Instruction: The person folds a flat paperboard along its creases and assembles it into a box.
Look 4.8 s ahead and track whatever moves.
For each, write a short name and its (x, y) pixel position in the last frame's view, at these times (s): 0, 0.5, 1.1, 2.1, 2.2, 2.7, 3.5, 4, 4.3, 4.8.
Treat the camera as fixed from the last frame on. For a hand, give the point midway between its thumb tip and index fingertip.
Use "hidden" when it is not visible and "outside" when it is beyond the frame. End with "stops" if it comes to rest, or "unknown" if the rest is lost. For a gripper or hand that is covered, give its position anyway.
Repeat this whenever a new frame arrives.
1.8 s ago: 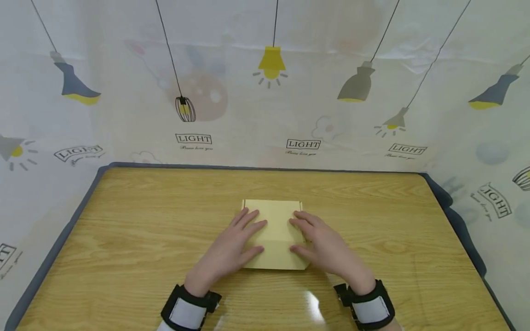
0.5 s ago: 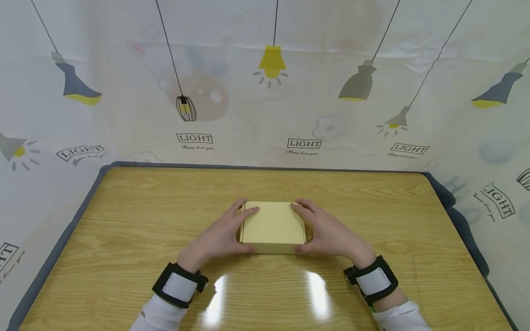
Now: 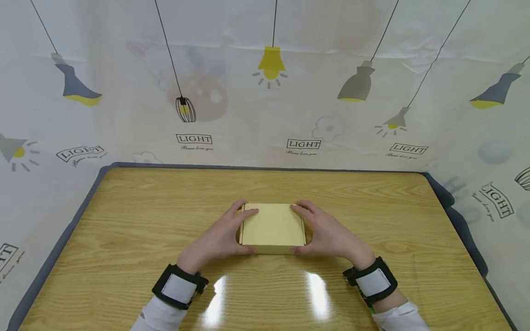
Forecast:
left hand: (258, 227) (258, 232) (255, 240) (251, 231) (251, 230) (251, 230) (249, 231) (248, 226) stops
right hand: (291, 225) (292, 226) (292, 223) (292, 238) (293, 241) (296, 237) (300, 233) (300, 230) (300, 226) (301, 226)

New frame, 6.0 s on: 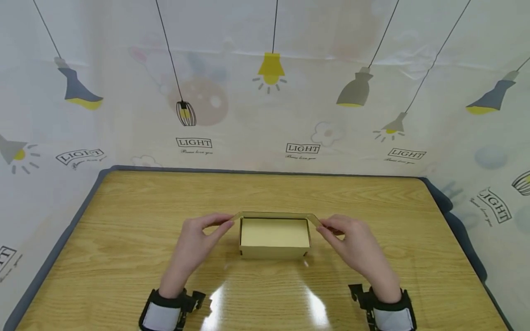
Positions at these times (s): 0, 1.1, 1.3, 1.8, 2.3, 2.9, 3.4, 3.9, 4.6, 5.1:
left hand: (237, 218) (241, 219) (242, 219) (243, 219) (243, 219) (242, 221) (244, 216) (252, 225) (252, 223) (253, 229)
right hand: (315, 225) (307, 227) (306, 228) (305, 228) (304, 230) (303, 230) (304, 223) (296, 228) (292, 226) (290, 232)

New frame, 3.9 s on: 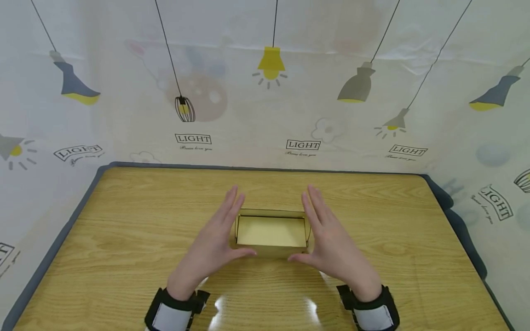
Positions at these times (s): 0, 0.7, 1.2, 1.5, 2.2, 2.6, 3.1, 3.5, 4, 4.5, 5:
left hand: (252, 222) (251, 221) (253, 226) (253, 228) (253, 232) (253, 234) (253, 235) (253, 236) (254, 236) (248, 204) (252, 212)
right hand: (296, 225) (292, 224) (290, 229) (291, 231) (290, 234) (290, 236) (290, 236) (290, 237) (290, 237) (291, 208) (289, 214)

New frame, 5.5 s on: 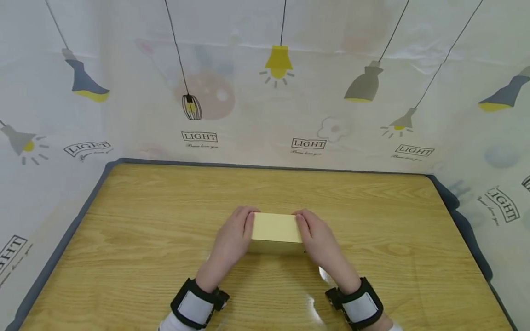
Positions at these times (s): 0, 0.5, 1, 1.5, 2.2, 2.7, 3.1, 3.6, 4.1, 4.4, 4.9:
yellow cardboard box: (276, 234) (276, 233) (276, 232) (277, 225) (276, 216) (276, 222) (277, 221) (275, 215) (273, 205) (273, 199) (273, 196)
left hand: (257, 211) (261, 211) (263, 225) (260, 220) (259, 214) (258, 205) (259, 213) (260, 210) (259, 202) (258, 198) (258, 197)
right hand: (293, 214) (294, 213) (297, 225) (296, 222) (296, 214) (294, 211) (295, 212) (292, 211) (290, 204) (290, 200) (289, 198)

